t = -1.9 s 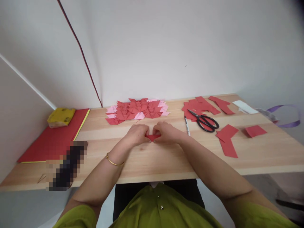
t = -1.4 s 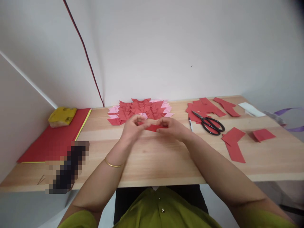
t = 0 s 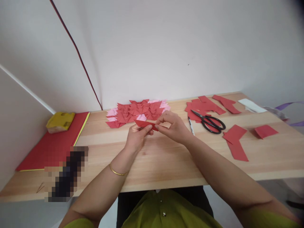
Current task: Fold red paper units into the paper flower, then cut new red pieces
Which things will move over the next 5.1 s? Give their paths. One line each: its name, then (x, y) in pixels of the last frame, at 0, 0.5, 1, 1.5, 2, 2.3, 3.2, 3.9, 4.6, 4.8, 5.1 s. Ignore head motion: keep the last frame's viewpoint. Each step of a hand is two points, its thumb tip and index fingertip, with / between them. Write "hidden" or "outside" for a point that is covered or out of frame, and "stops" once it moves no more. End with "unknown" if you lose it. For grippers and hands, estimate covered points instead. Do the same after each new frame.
folded red paper piece: (148, 125) (149, 126) (149, 125) (149, 126) (150, 127) (150, 127) (149, 128) (150, 129) (155, 139) (156, 139) (158, 139)
left hand: (153, 126)/(152, 125) (154, 128)/(154, 125) (152, 128)/(153, 122) (155, 129)/(154, 125) (153, 127)/(152, 124) (153, 127)/(153, 126) (150, 124)/(150, 125) (154, 127)/(153, 127) (153, 138)/(156, 140) (154, 138)/(156, 140) (152, 141)/(156, 142)
right hand: (156, 126)/(158, 127) (158, 127)/(157, 128) (154, 128)/(152, 125) (157, 126)/(156, 127) (156, 126)/(154, 128) (156, 127)/(154, 127) (157, 124)/(154, 126) (155, 128)/(156, 131) (157, 135)/(159, 136) (159, 135)/(159, 136) (161, 137)/(159, 136)

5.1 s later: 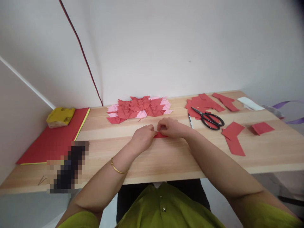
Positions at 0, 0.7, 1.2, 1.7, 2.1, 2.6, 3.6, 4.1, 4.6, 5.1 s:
right hand: (162, 132)/(159, 132) (166, 135)/(161, 136) (163, 136)/(163, 137) (162, 137)/(164, 135) (169, 135)/(165, 134) (169, 134)/(166, 134) (158, 135)/(163, 132) (163, 134)/(160, 131) (164, 134)/(161, 132) (161, 133)/(162, 136)

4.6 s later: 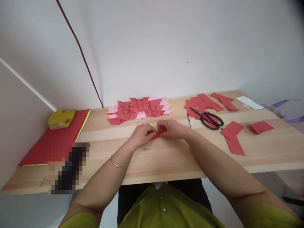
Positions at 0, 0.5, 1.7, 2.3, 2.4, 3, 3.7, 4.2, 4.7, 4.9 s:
folded red paper piece: (158, 134) (156, 136) (151, 127) (148, 120) (149, 120) (151, 122) stops
left hand: (155, 133)/(156, 134) (155, 133)/(154, 136) (148, 120)/(151, 124) (150, 122)/(147, 116) (150, 123)/(147, 119) (152, 123)/(151, 124) (152, 123)/(148, 127) (152, 124)/(149, 128) (152, 123)/(151, 124) (153, 124)/(153, 124)
right hand: (164, 134)/(161, 132) (160, 134)/(161, 136) (158, 126)/(158, 127) (157, 117)/(156, 116) (156, 117)/(157, 122) (154, 122)/(154, 125) stops

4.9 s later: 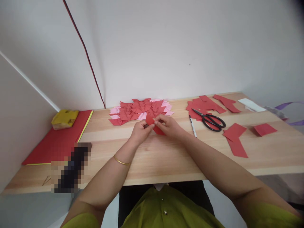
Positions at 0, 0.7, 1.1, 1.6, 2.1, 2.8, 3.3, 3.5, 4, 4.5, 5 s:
left hand: (156, 125)/(155, 125) (156, 130)/(155, 131) (155, 125)/(153, 126) (147, 118)/(145, 120) (153, 123)/(151, 125) (150, 120)/(146, 123) (153, 123)/(152, 124) (154, 123)/(152, 122) (154, 122)/(154, 122) (153, 120)/(151, 121) (155, 123)/(155, 123)
right hand: (156, 123)/(156, 125) (157, 117)/(156, 117) (155, 123)/(157, 126) (159, 120)/(162, 123) (156, 124)/(159, 126) (158, 124)/(157, 114) (157, 125)/(156, 125) (156, 123)/(157, 122) (157, 120)/(158, 119) (154, 123)/(155, 121) (157, 120)/(158, 118)

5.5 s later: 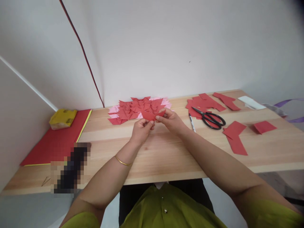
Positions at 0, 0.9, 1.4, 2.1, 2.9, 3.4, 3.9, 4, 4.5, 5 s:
folded red paper piece: (152, 116) (150, 115) (152, 118) (154, 117) (154, 126) (153, 126) (153, 126) (154, 127) (156, 129) (154, 121)
left hand: (154, 121)/(153, 124) (153, 119)/(152, 121) (154, 123)/(151, 125) (152, 121)/(151, 122) (152, 122)/(152, 124) (150, 119)/(150, 122) (150, 119)/(150, 124) (152, 121)/(152, 124) (155, 122)/(155, 125) (150, 118)/(148, 121)
right hand: (157, 117)/(159, 115) (155, 118)/(156, 115) (155, 121)/(155, 121) (153, 122)/(156, 123) (154, 123)/(153, 120) (155, 123)/(155, 122) (160, 116)/(154, 114) (157, 119)/(154, 121) (155, 123)/(160, 126) (155, 121)/(153, 120)

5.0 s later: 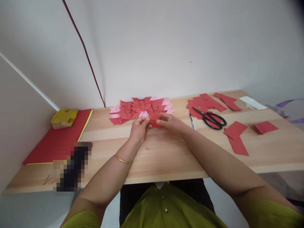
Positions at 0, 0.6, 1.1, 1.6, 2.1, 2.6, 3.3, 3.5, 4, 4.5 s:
left hand: (151, 118)/(149, 121) (158, 124)/(156, 124) (158, 125)/(158, 124) (156, 123)/(154, 124) (156, 123)/(154, 125) (158, 124)/(156, 128) (150, 116)/(153, 123) (158, 123)/(156, 126) stops
right hand: (156, 121)/(154, 120) (159, 118)/(158, 118) (157, 119)/(157, 120) (156, 120)/(159, 124) (155, 121)/(157, 122) (157, 119)/(160, 124) (156, 120)/(157, 123) (157, 118)/(159, 122) (156, 121)/(159, 124) (157, 122)/(157, 122)

